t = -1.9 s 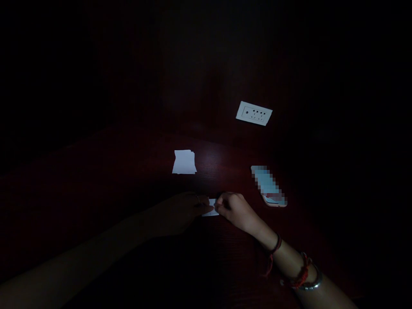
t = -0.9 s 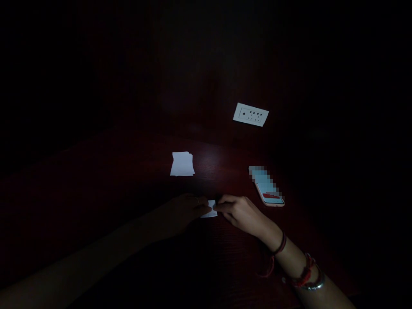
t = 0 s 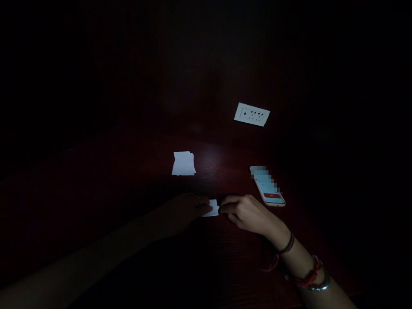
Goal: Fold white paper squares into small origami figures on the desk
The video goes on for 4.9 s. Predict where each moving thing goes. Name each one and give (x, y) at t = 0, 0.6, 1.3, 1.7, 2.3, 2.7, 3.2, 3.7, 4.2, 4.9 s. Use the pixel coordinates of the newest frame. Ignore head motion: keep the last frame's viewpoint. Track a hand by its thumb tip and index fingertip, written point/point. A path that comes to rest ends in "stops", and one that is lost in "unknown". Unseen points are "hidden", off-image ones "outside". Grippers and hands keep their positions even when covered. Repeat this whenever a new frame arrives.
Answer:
right hand: (229, 212)/(219, 215) (228, 213)/(219, 213) (223, 210)/(217, 203) (222, 210)/(220, 210) (222, 208)/(221, 209) (223, 210)/(220, 212) (223, 210)/(218, 210) (223, 213)/(218, 215) (225, 217)/(217, 214) (225, 216)/(216, 215)

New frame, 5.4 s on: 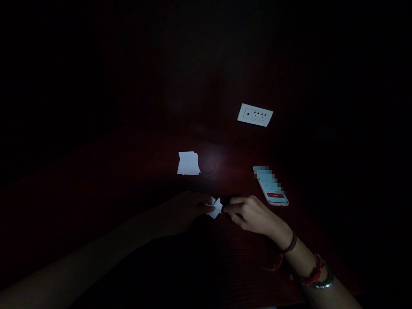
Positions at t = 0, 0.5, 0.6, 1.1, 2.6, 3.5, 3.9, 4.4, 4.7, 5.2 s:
left hand: (197, 214)/(216, 210) (197, 213)/(216, 208) (199, 213)/(216, 210) (201, 213)/(216, 210) (199, 215)/(214, 211) (205, 210)/(209, 207) (207, 212)/(211, 210) (208, 204)/(212, 204) (211, 208)/(213, 202) (210, 219)/(218, 214)
right hand: (231, 213)/(225, 216) (229, 214)/(219, 215) (229, 215)/(218, 214) (229, 214)/(218, 211) (227, 216)/(216, 210) (224, 218)/(213, 208) (224, 218)/(215, 210) (224, 213)/(217, 205) (222, 205)/(219, 204) (223, 206)/(219, 197)

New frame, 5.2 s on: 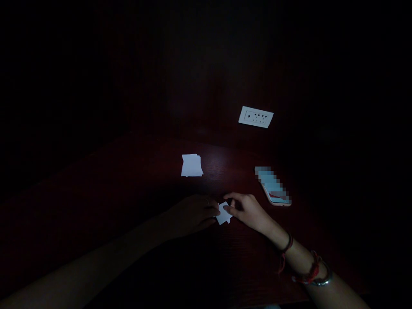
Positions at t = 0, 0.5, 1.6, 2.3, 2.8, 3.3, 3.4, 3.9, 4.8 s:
folded white origami paper: (223, 213) (221, 211) (220, 205) (221, 207) (221, 206) (223, 207) (223, 207) (223, 207) (220, 204)
left hand: (215, 220)/(222, 216) (210, 219)/(220, 214) (209, 217)/(220, 207) (210, 217)/(221, 210) (208, 219)/(222, 212) (208, 216)/(223, 214) (208, 216)/(225, 212) (207, 217)/(223, 213) (205, 215)/(219, 211)
right hand: (227, 208)/(223, 199) (230, 216)/(221, 208) (230, 217)/(221, 209) (227, 217)/(223, 214) (227, 212)/(224, 213) (227, 207)/(225, 210) (226, 208)/(225, 210) (226, 206)/(225, 209) (232, 214)/(217, 212)

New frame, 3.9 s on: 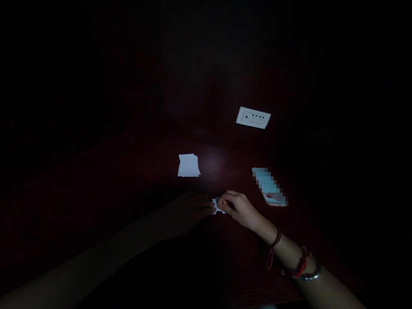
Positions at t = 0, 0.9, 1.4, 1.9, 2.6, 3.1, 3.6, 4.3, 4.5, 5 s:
left hand: (202, 216)/(217, 213) (199, 214)/(214, 210) (197, 211)/(213, 209) (196, 213)/(212, 211) (195, 214)/(215, 211) (196, 215)/(215, 211) (193, 213)/(214, 213) (201, 223)/(217, 216) (200, 222)/(218, 217) (197, 222)/(217, 217)
right hand: (221, 205)/(219, 208) (226, 213)/(211, 211) (229, 213)/(218, 215) (232, 213)/(221, 216) (231, 217)/(220, 219) (229, 214)/(215, 212) (229, 214)/(217, 205) (228, 214)/(221, 213) (223, 212)/(219, 212) (222, 211)/(219, 214)

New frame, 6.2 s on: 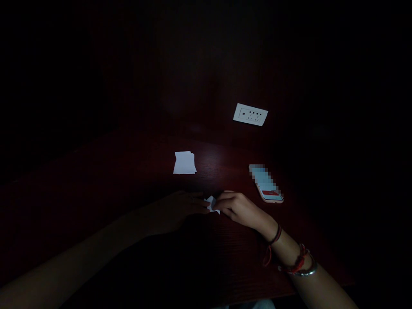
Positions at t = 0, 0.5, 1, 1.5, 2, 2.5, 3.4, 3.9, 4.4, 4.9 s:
left hand: (188, 212)/(211, 212) (193, 214)/(210, 212) (195, 213)/(211, 212) (194, 214)/(211, 211) (193, 216)/(212, 214) (200, 217)/(216, 216) (198, 221)/(215, 215) (197, 218)/(214, 214) (200, 221)/(213, 213) (197, 218)/(213, 213)
right hand: (221, 209)/(213, 213) (223, 211)/(214, 215) (223, 213)/(210, 213) (224, 212)/(215, 216) (222, 201)/(212, 195) (217, 203)/(210, 191) (220, 204)/(211, 204) (222, 205)/(212, 202) (221, 208)/(212, 203) (227, 206)/(218, 206)

